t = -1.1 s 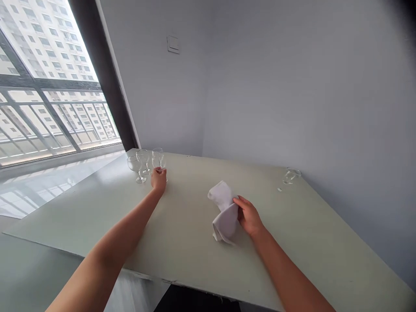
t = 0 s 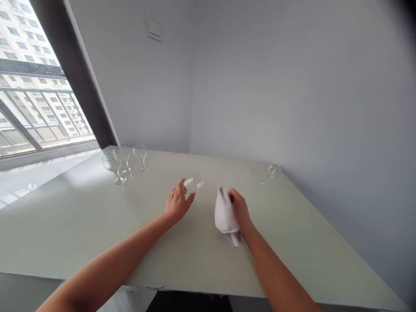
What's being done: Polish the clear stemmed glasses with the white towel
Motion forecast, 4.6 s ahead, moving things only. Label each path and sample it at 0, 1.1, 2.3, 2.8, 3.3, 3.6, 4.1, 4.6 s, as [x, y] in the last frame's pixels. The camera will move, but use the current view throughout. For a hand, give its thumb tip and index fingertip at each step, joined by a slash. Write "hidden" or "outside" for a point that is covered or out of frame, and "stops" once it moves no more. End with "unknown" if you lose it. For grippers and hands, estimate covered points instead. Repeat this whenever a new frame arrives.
white towel: [226, 216] [198, 196] [211, 215] [209, 212] [207, 210] [207, 206] [212, 203] [209, 206]
clear stemmed glass: [191, 185] [192, 190] [197, 212] [196, 209] [197, 204] [202, 200] [204, 198] [200, 199]
left hand: [192, 193]/[186, 180] [197, 197]/[189, 180] [202, 210]/[198, 220] [199, 208]/[196, 215] [199, 208]/[195, 206] [198, 200]/[201, 194] stops
right hand: [223, 198]/[229, 203] [201, 198]/[197, 195] [212, 217]/[210, 219] [209, 212]/[205, 212] [206, 209]/[202, 210] [213, 197]/[208, 203] [213, 199]/[209, 205] [210, 204]/[208, 207]

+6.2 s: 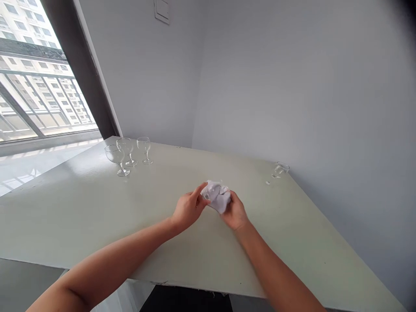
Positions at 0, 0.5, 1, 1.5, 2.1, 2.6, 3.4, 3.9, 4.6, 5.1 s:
white towel: [217, 197] [207, 211] [219, 192] [213, 195] [201, 208] [201, 208] [201, 208] [201, 208] [196, 202] [214, 197]
clear stemmed glass: [208, 195] [212, 189] [200, 191] [185, 176] [236, 173] [265, 171] stops
clear stemmed glass: [144, 148] [144, 148] [144, 148] [144, 148] [144, 148] [144, 148] [144, 148] [143, 151] [161, 156] [196, 182]
left hand: [208, 201]/[208, 189] [205, 195]/[210, 186] [201, 186]/[198, 181] [184, 170]/[186, 171] [208, 202]/[203, 181] [206, 203]/[207, 194] [204, 201]/[207, 194] [156, 157]/[143, 153] [166, 162]/[162, 158] [198, 191]/[191, 172]
right hand: [225, 187]/[219, 190] [215, 196]/[207, 203] [216, 197]/[215, 201] [211, 209]/[211, 194] [232, 181]/[230, 178] [257, 176]/[257, 175] [258, 177]/[259, 177] [258, 186]/[258, 184] [202, 193]/[199, 197] [223, 184]/[216, 185]

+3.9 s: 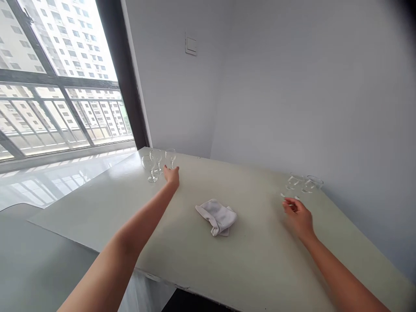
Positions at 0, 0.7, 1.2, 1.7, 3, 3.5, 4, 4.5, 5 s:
white towel: [218, 217] [216, 212] [235, 209] [225, 212] [233, 215] [226, 222] [226, 219] [227, 212] [229, 204]
clear stemmed glass: [170, 160] [186, 166] [218, 193] [219, 209] [229, 209] [223, 218] [226, 215] [222, 225] [222, 210]
left hand: [180, 166]/[170, 162] [189, 172]/[186, 167] [219, 201]/[213, 182] [222, 215]/[224, 196] [224, 213]/[226, 208] [217, 219]/[217, 217] [219, 218]/[217, 214] [217, 218]/[214, 231] [211, 216]/[209, 219]
right hand: [283, 202]/[284, 199] [223, 203]/[220, 207] [245, 197]/[238, 197] [224, 218]/[218, 211] [238, 218]/[234, 219] [230, 231]/[226, 228] [234, 225]/[228, 224] unknown

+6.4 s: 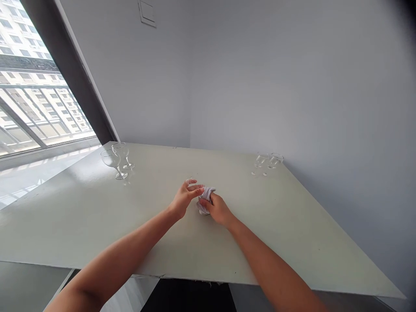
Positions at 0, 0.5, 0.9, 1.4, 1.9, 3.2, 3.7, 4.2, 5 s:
white towel: [207, 199] [194, 206] [210, 198] [203, 197] [193, 204] [203, 209] [195, 211] [208, 209] [221, 203]
clear stemmed glass: [196, 188] [183, 184] [187, 185] [183, 180] [174, 175] [247, 164] stops
clear stemmed glass: [114, 163] [114, 163] [114, 163] [114, 163] [114, 163] [114, 163] [114, 163] [110, 164] [157, 161]
left hand: [203, 189]/[198, 182] [190, 182]/[191, 185] [190, 181]/[194, 183] [195, 185]/[183, 173] [189, 181]/[175, 168] [207, 210]/[207, 191] [189, 184]/[190, 182] [120, 166]/[106, 165] [162, 170]/[148, 157]
right hand: [200, 199]/[200, 198] [201, 210]/[192, 209] [209, 195]/[208, 189] [209, 190]/[203, 194] [200, 197]/[197, 192] [241, 166]/[242, 166] [207, 212]/[193, 213] [208, 201]/[208, 205] [230, 183]/[228, 183]

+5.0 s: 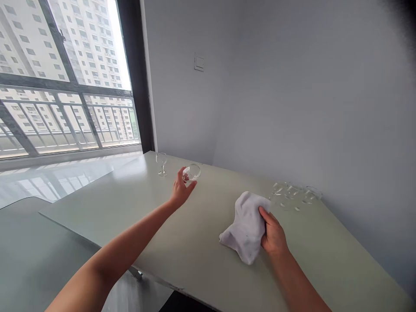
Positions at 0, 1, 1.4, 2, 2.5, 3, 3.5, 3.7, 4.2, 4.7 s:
white towel: [247, 227] [226, 216] [230, 221] [235, 216] [232, 218] [230, 222] [230, 220] [230, 227] [231, 224] [252, 201]
clear stemmed glass: [192, 173] [217, 207] [225, 212] [227, 207] [225, 208] [224, 212] [223, 211] [221, 220] [223, 216] [224, 204]
left hand: [194, 182]/[185, 168] [222, 216]/[218, 198] [223, 217]/[228, 204] [222, 215]/[224, 203] [222, 215]/[224, 205] [222, 217]/[220, 208] [222, 217]/[219, 213] [221, 225]/[211, 232] [222, 222]/[213, 224] [219, 213]/[212, 222]
right hand: [259, 208]/[256, 207] [224, 219]/[219, 215] [229, 214]/[225, 216] [236, 213]/[231, 215] [235, 211]/[232, 217] [234, 214]/[229, 217] [231, 218]/[226, 221] [229, 229]/[226, 230] [232, 226]/[228, 229] [258, 205]/[253, 202]

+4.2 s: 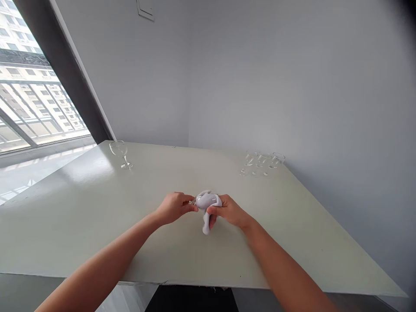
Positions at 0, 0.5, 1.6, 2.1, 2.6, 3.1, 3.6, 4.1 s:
white towel: [208, 206] [226, 178] [204, 190] [197, 214] [205, 201] [190, 207] [198, 207] [200, 227]
clear stemmed glass: [198, 202] [198, 189] [199, 187] [196, 189] [183, 187] [187, 189] [179, 184] [186, 193]
left hand: [198, 207]/[190, 210] [195, 199]/[189, 209] [196, 198]/[195, 179] [195, 193]/[193, 179] [185, 182]/[183, 177] [186, 182]/[195, 189] [190, 192]/[176, 173] [197, 201]/[182, 177]
right hand: [208, 210]/[204, 214] [232, 182]/[227, 180] [211, 192]/[204, 187] [203, 200]/[198, 206] [209, 194]/[207, 197] [201, 208]/[197, 204] [204, 194]/[198, 201] [196, 201]/[191, 195]

